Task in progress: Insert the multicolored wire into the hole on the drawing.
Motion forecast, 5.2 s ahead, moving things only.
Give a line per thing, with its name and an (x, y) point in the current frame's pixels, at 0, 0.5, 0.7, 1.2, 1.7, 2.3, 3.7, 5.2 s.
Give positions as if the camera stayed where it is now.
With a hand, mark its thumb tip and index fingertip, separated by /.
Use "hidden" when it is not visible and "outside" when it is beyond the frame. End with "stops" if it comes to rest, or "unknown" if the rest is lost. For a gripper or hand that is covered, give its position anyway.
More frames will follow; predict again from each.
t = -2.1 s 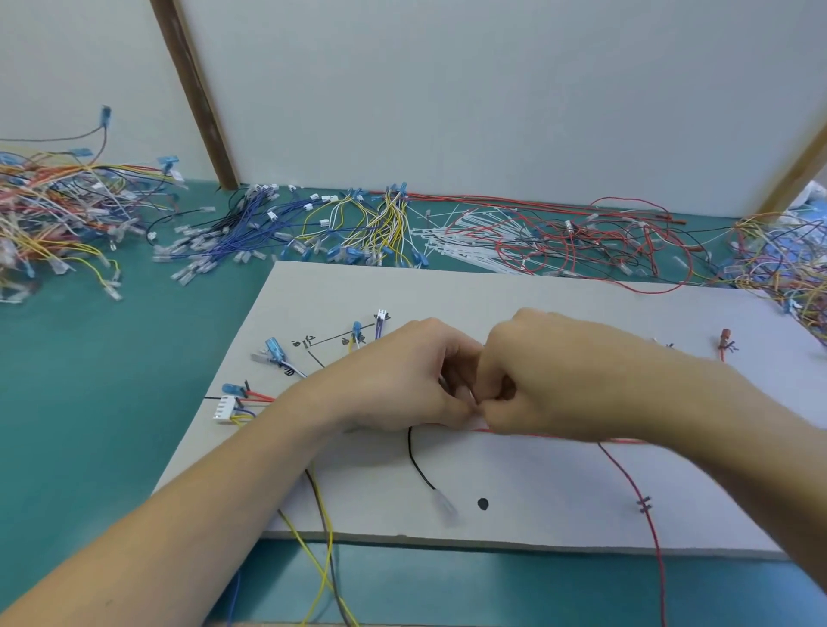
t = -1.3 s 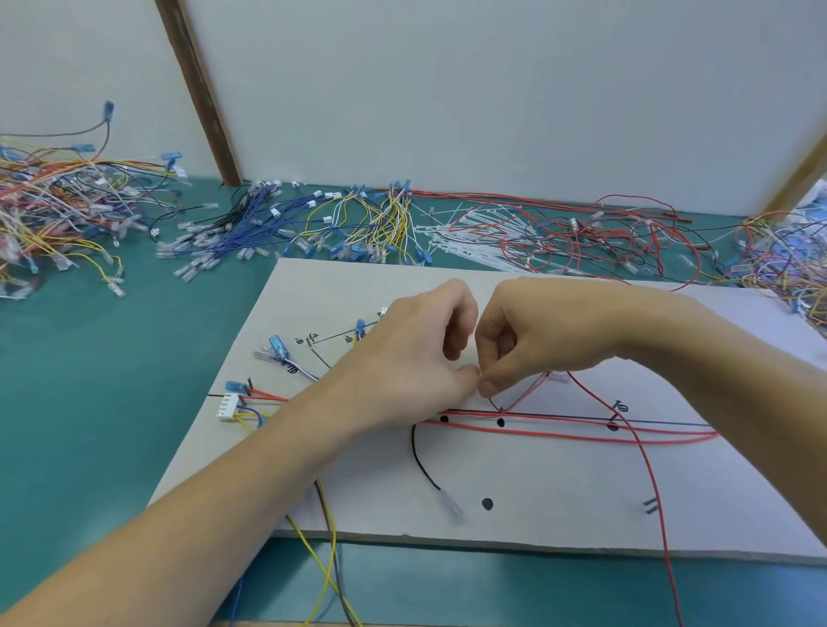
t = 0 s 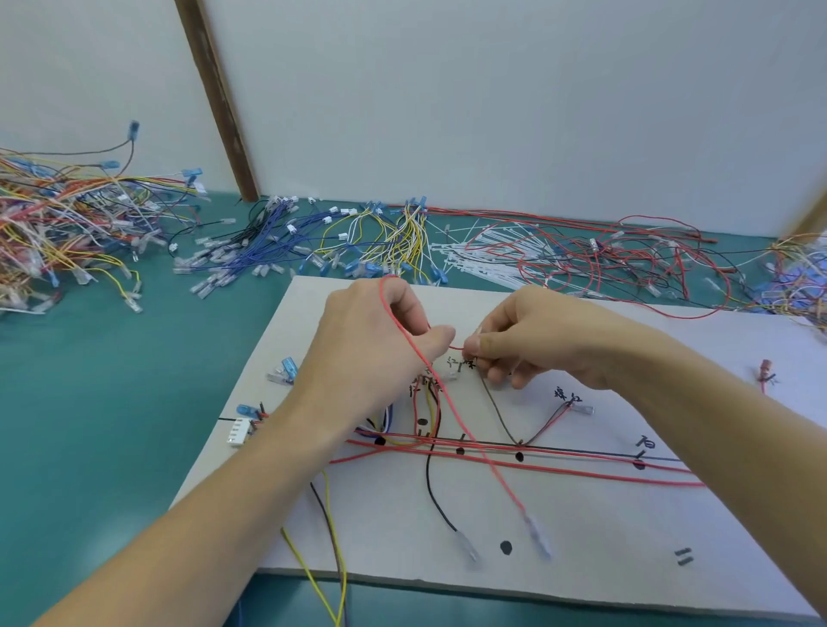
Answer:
red wire with black section: (401, 323) (379, 247) (402, 272) (546, 441) (560, 487) (597, 452) (597, 456) (593, 458)
left hand: (446, 330)/(419, 338) (418, 284)/(392, 312) (446, 301)/(415, 317) (513, 433)/(510, 420) (514, 443)/(528, 434) (517, 447)/(543, 456) (515, 448)/(548, 460) (507, 448)/(553, 461)
right hand: (464, 343)/(473, 362) (455, 356)/(445, 364) (459, 365)/(454, 354) (484, 326)/(477, 352) (630, 571)/(604, 538) (783, 450)/(791, 463) (776, 441)/(776, 430) (789, 424)/(776, 421)

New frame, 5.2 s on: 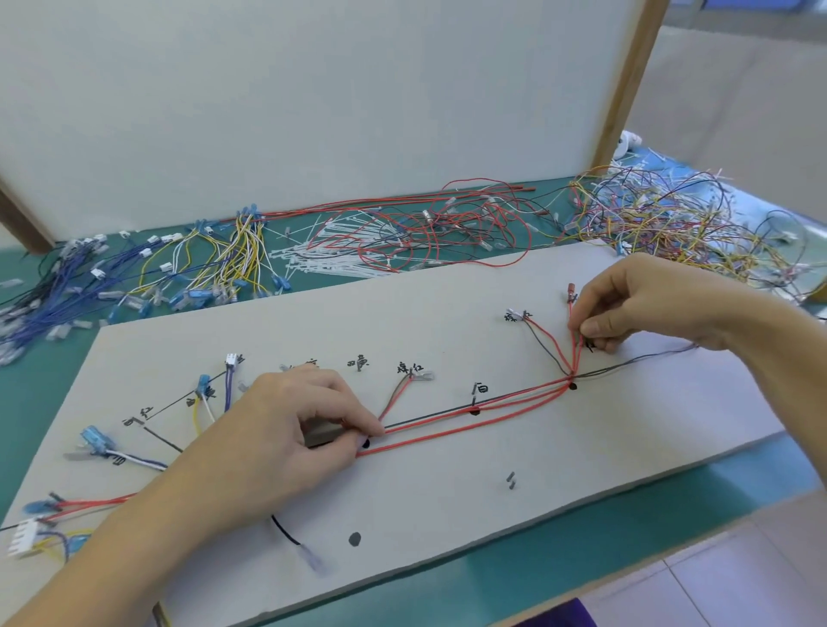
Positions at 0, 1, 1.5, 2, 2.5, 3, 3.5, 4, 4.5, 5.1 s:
red wire with black section: (439, 419) (438, 417) (439, 417) (428, 422) (415, 428) stops
blue, red and white wire: (65, 546) (65, 546) (65, 546) (65, 546) (65, 546) (65, 546) outside outside outside outside
right hand: (590, 334)/(578, 334) (593, 337)/(585, 339) (596, 350)/(590, 353) unknown

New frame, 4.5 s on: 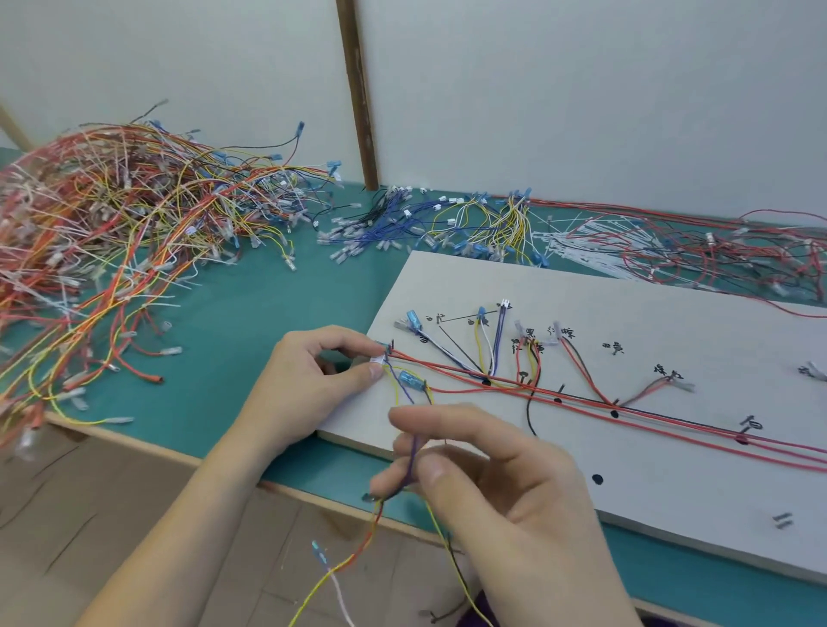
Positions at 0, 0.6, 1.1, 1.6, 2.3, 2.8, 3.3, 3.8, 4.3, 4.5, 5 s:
blue, red and white wire: (394, 491) (451, 438) (443, 440) (420, 463) (500, 440) (563, 428) (616, 403) (607, 384) (559, 304) (515, 301) (503, 305)
yellow wire: (368, 537) (420, 491) (431, 448) (380, 474) (358, 511) (430, 546) (434, 475) stops
left hand: (380, 363)/(381, 348) (453, 457)/(449, 428) (424, 443)/(443, 431) (415, 434)/(422, 452) (382, 449)/(403, 443) (377, 561)/(380, 562) (421, 437)/(395, 463) (485, 372)/(490, 369) (478, 370)/(497, 369) (481, 373)/(503, 370) (487, 372)/(502, 369)
right hand: (428, 466)/(382, 429) (447, 457)/(437, 383) (446, 458)/(451, 409) (448, 470)/(433, 461) (524, 401)/(511, 394) (543, 391)/(520, 369) (609, 410)/(584, 395) (596, 381)/(598, 390) (555, 295)/(561, 300) (509, 295)/(523, 299) (498, 296)/(502, 298)

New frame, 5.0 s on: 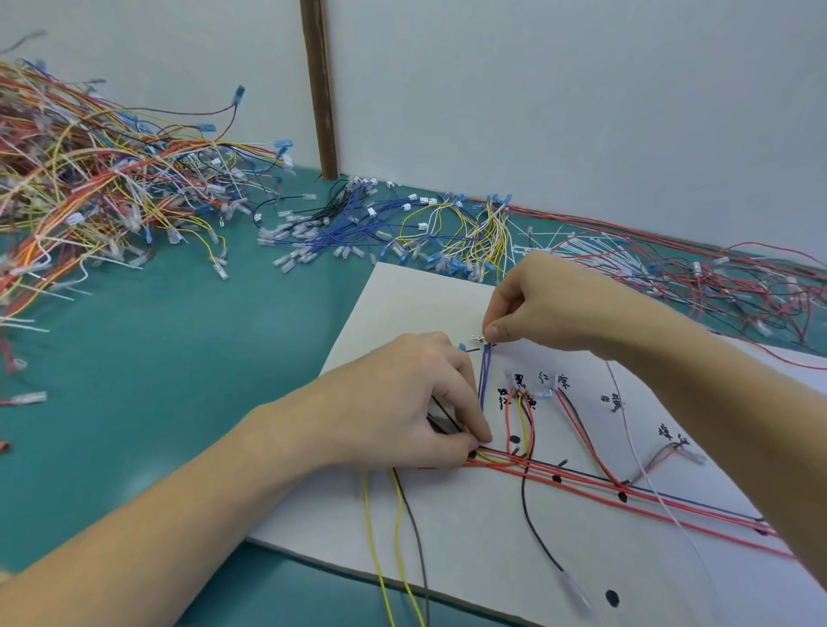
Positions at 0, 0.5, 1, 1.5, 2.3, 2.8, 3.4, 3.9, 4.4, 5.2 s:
blue, red and white wire: (490, 344) (487, 359) (466, 350) (417, 367) (410, 388) (419, 383) (401, 397) (419, 446) (469, 447) (570, 469)
left hand: (474, 441)/(494, 439) (476, 435)/(481, 430) (413, 335)/(419, 338) (433, 339)/(436, 339) (402, 356)/(421, 356) (401, 348)/(423, 361) (487, 341)/(501, 334) (482, 346)/(496, 339) (481, 345)/(505, 343) (616, 465)/(614, 461)
right hand: (484, 332)/(490, 335) (493, 329)/(477, 333) (484, 342)/(478, 351) (444, 346)/(442, 324) (386, 408)/(414, 418) (427, 419)/(413, 401) (449, 457)/(436, 473) (514, 607)/(485, 550) (674, 603)/(680, 576) (782, 550)/(814, 588)

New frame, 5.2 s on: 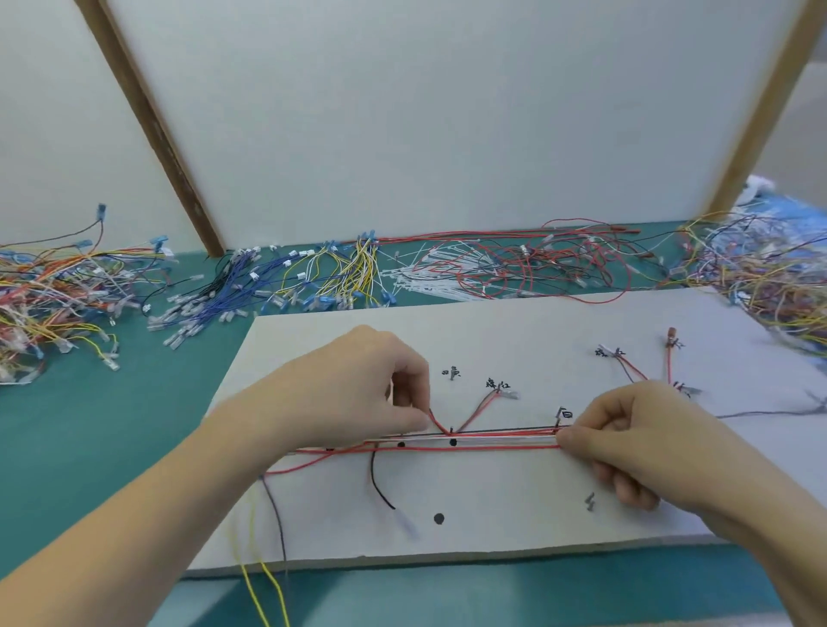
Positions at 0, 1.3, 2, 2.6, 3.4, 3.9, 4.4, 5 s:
blue, red and white wire: (446, 440) (336, 441) (334, 438) (310, 425) stops
long yellow wire: (246, 578) (246, 578) (246, 578) (246, 578) (246, 578) (246, 578) (271, 618) (411, 513)
yellow wire: (273, 582) (273, 582) (273, 582) (273, 582) outside outside outside outside
left hand: (424, 417)/(421, 414) (561, 420)/(566, 408) (558, 422)/(577, 404) (239, 381)/(252, 370) (203, 466)/(202, 461) stops
right hand: (561, 442)/(582, 461) (570, 415)/(566, 423) (569, 426)/(569, 431) (569, 380)/(574, 400) (223, 501)/(220, 472) unknown

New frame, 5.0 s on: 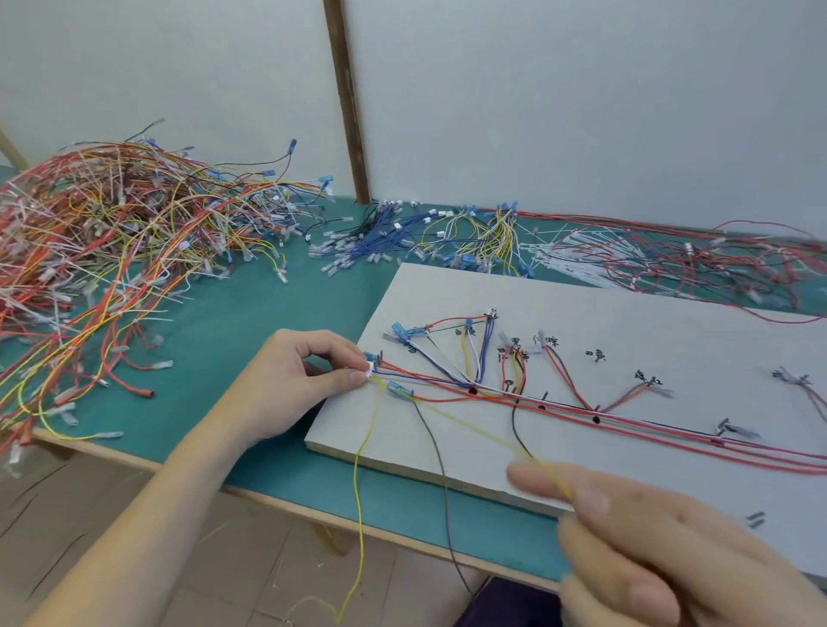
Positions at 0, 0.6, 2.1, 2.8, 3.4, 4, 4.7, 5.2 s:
long yellow wire: (554, 469) (680, 427) (583, 383) (599, 420) (762, 444) outside outside outside
left hand: (365, 375)/(365, 369) (370, 381)/(378, 369) (594, 406)/(610, 412) (598, 406)/(606, 404) (716, 420)/(721, 424) outside outside outside

